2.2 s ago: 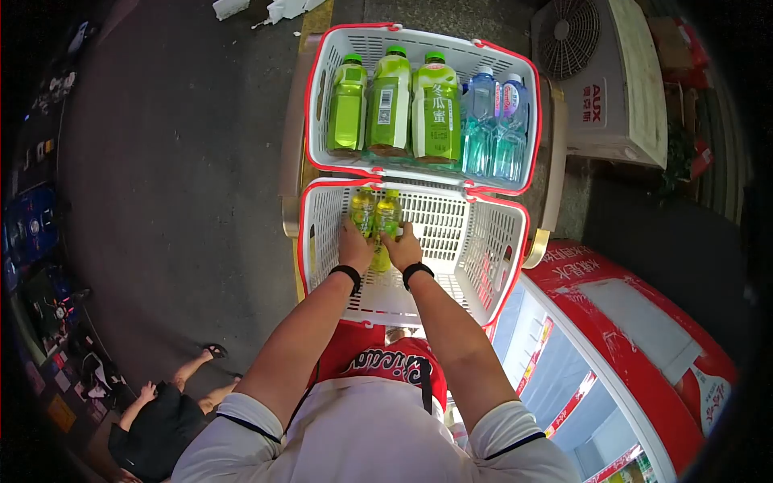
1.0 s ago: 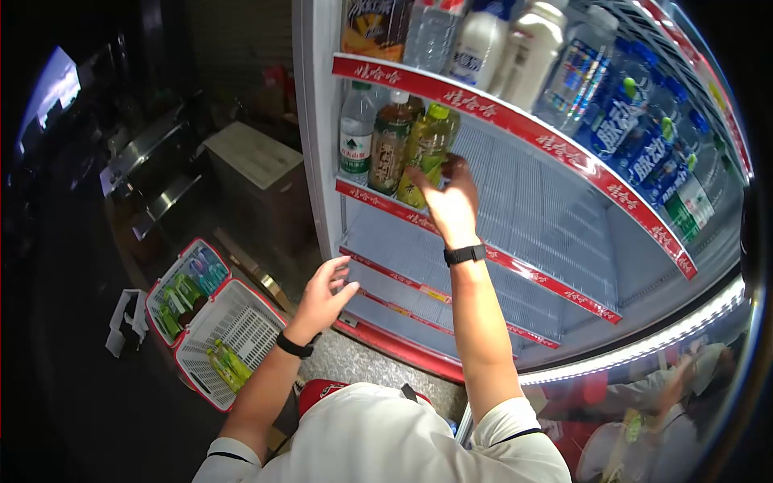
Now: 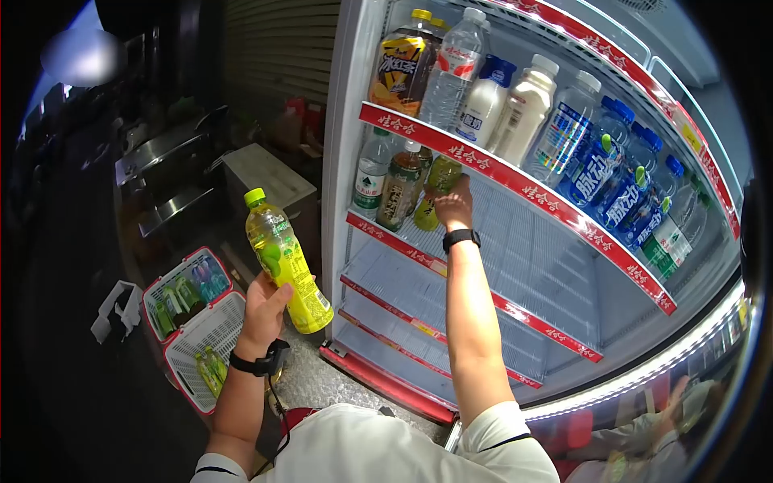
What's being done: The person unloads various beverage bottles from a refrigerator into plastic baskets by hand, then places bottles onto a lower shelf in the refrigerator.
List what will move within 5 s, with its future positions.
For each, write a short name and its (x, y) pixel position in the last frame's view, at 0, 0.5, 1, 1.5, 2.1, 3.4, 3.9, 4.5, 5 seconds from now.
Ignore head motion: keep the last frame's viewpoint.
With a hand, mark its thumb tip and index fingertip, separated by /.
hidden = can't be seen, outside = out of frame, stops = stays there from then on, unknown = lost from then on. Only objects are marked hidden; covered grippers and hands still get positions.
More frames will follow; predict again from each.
yellow-green tea bottle: (287, 262) (248, 307) (224, 356) (232, 358) stops
yellow-green tea bottle: (437, 191) (420, 228) (226, 320) (232, 342) (239, 352) stops
brown tea bottle with white cap: (400, 187) (400, 187) (400, 187) (400, 187) (400, 187) (401, 186) (343, 232) (259, 280) (232, 318)
left hand: (287, 284)/(292, 260) (244, 325)/(244, 305) (222, 358)/(211, 350) (232, 355)/(221, 358) (228, 361)/(223, 362) (334, 291)/(329, 267) (330, 287)/(285, 242) (229, 284)/(255, 271) (228, 326)/(232, 313)
right hand: (429, 189)/(457, 179) (413, 237)/(447, 214) (232, 327)/(236, 312) (229, 345)/(240, 337) (244, 351)/(249, 345) (388, 196)/(409, 189) (340, 251)/(343, 232) (404, 182)/(440, 164) (412, 208)/(432, 190)

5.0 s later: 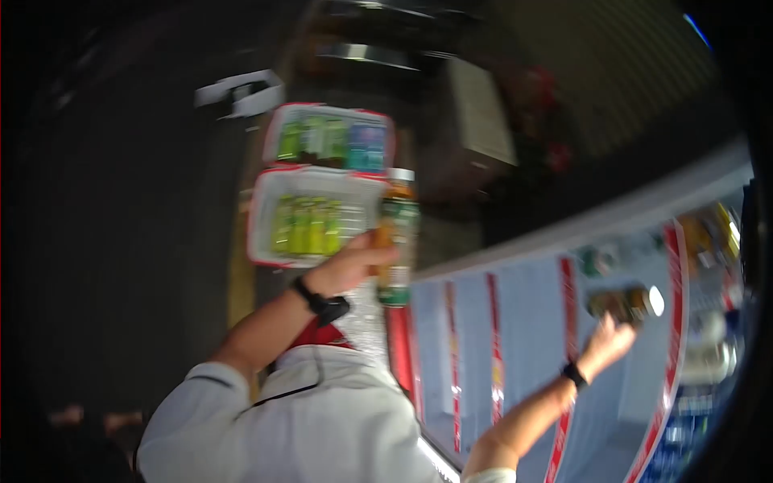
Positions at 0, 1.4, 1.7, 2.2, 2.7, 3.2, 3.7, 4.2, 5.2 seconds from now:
brown tea bottle with white cap: (395, 238) (350, 223) stops
brown tea bottle with white cap: (623, 304) (365, 227) (364, 229) (364, 231) (364, 227) (364, 232) (360, 238) (372, 232) (364, 234)
left hand: (393, 251)/(405, 238) (351, 237)/(347, 237) (346, 256)/(344, 238) (342, 261)/(340, 242) (325, 257)/(322, 252) (329, 247)/(321, 248) (340, 250)/(332, 240) (337, 259)/(340, 244) (338, 230)/(337, 225)
right hand: (608, 311)/(628, 314) (357, 226)/(370, 227) (352, 241)/(364, 239) (352, 254)/(364, 251) (348, 227)/(360, 229) (353, 245)/(369, 241) (359, 210)/(366, 206) (381, 213)/(379, 211) (368, 243)/(375, 239)

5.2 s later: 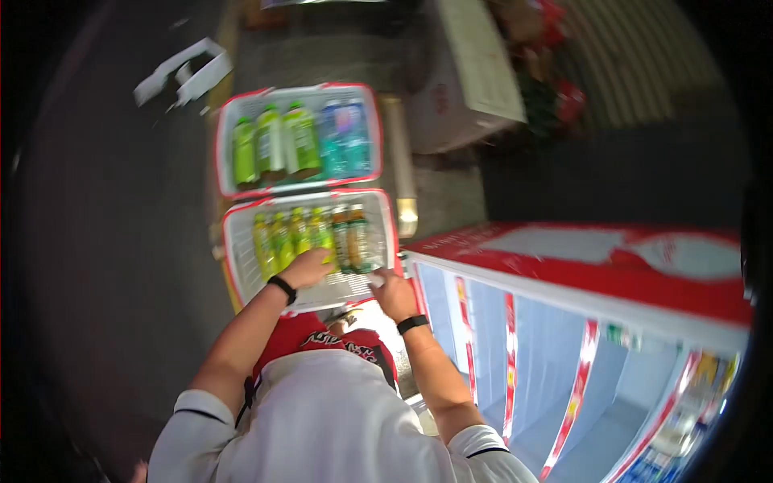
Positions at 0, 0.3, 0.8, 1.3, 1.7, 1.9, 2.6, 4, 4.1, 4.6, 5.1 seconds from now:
clear water bottle with green cap: hidden (640, 326) (645, 316) (637, 355) (609, 378) (587, 371) (293, 262) (337, 249) (350, 257) hidden hidden
clear water bottle with green cap: hidden hidden hidden (657, 380) (640, 318) (640, 309) (553, 367) (338, 241) stops
clear water bottle with green cap: hidden hidden hidden hidden hidden hidden hidden hidden hidden (649, 307) (647, 358)
left hand: (332, 268)/(328, 255) (434, 291)/(437, 275) (600, 382)/(621, 359) (626, 392)/(657, 366) (606, 418)/(637, 390) (585, 421)/(615, 386) (297, 271)/(281, 237) (340, 248)/(332, 231) (368, 244)/(362, 221) (551, 371)/(571, 351) (582, 396)/(612, 371)
right hand: (371, 285)/(377, 275) (479, 333)/(497, 320) (625, 340)/(636, 341) (614, 384)/(643, 385) (652, 316)/(665, 323) (655, 308)/(665, 319) (533, 399)/(585, 387) (429, 294)/(444, 280) (494, 319)/(517, 309) (661, 302)/(670, 300) (634, 361)/(659, 358)

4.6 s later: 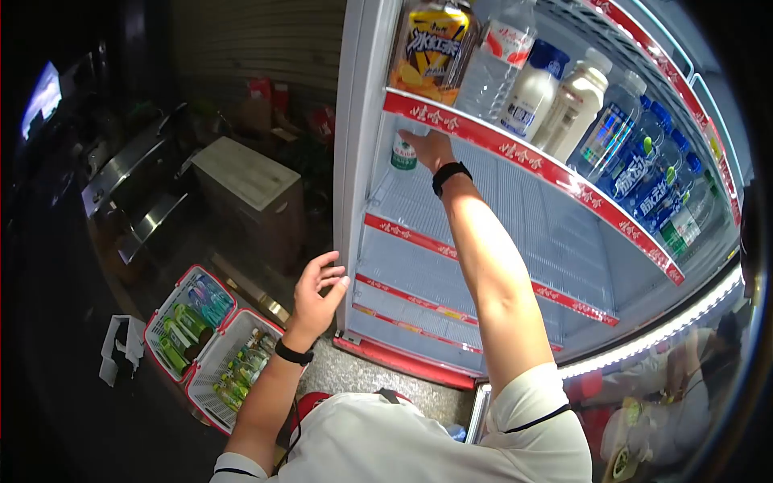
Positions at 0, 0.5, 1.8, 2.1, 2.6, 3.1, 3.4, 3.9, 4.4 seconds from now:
clear water bottle with green cap: (406, 147) (409, 166) (238, 389) (247, 390) hidden hidden hidden hidden hidden
clear water bottle with green cap: hidden hidden hidden hidden hidden (698, 228) (698, 228) (701, 229) (710, 263)
left hand: (344, 281)/(336, 256) (363, 264)/(341, 225) (245, 389)/(240, 395) (258, 395)/(253, 392) (256, 366)/(246, 358) (545, 322)/(545, 286) (649, 308)/(658, 272) (670, 312)/(672, 275) (706, 300)/(701, 250)
right hand: (398, 133)/(418, 117) (402, 185)/(422, 148) (261, 366)/(263, 356) (256, 362)/(261, 356) (317, 366)/(317, 356) (587, 339)/(599, 311) (703, 249)/(712, 247) (687, 244)/(695, 239) (687, 296)/(708, 266)

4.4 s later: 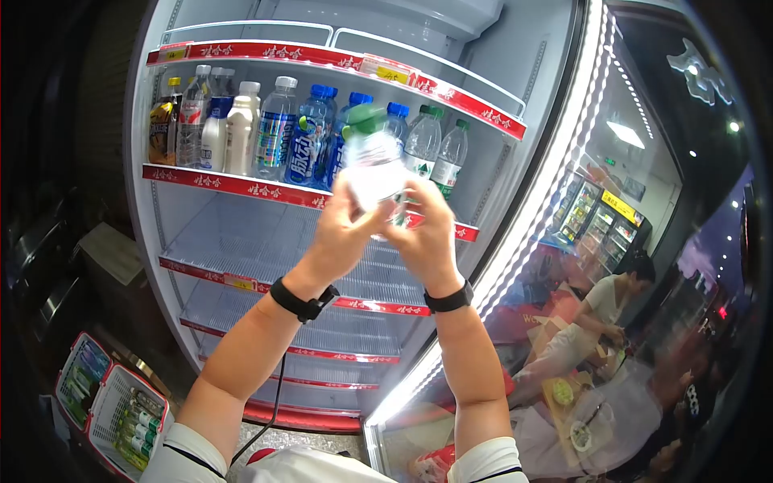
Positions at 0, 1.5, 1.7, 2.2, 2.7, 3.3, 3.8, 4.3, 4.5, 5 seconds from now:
clear water bottle with green cap: (373, 167) (143, 370) (121, 406) (119, 450) (129, 458) stops
clear water bottle with green cap: (420, 147) (211, 319) (149, 363) (123, 431) (131, 439) (125, 446) hidden hidden hidden hidden
clear water bottle with green cap: (449, 161) (449, 161) (449, 161) (449, 161) (449, 161) (449, 161) (449, 161) (449, 161) (447, 161) (412, 137)
left hand: (392, 205)/(376, 167) (150, 378)/(141, 360) (121, 406)/(115, 398) (119, 443)/(119, 458) (133, 458)/(130, 465) (129, 447)/(128, 452) (213, 355)/(212, 342) (366, 244)/(365, 207) (372, 237)/(370, 202) (381, 229)/(358, 153)
right hand: (375, 219)/(400, 176) (212, 337)/(226, 301) (149, 377)/(145, 356) (116, 434)/(122, 424) (123, 445)/(129, 431) (136, 438)/(140, 433) (215, 345)/(221, 328) (444, 165)/(477, 163) (437, 176)/(458, 156) (407, 166)/(442, 136)

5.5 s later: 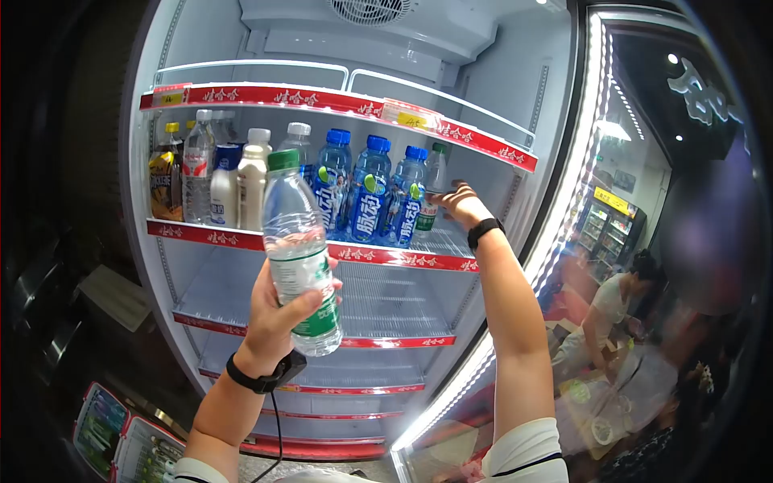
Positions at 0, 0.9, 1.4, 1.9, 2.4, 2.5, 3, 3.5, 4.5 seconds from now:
clear water bottle with green cap: (300, 254) (200, 314) (138, 450) outside outside outside (154, 480) (156, 464) hidden
clear water bottle with green cap: (431, 190) (400, 315) (172, 424) (151, 462) (152, 474) (154, 473) (162, 470) hidden hidden
left hand: (317, 289)/(311, 241) (199, 341)/(213, 295) (134, 454)/(140, 441) outside outside outside outside (161, 466)/(155, 462) (274, 313)/(270, 281)
right hand: (427, 199)/(450, 185) (423, 330)/(420, 277) (166, 418)/(164, 413) (144, 462)/(150, 455) (153, 482)/(155, 466) (158, 482)/(157, 466) outside/(174, 471) (186, 469)/(184, 460) (390, 207)/(415, 196)

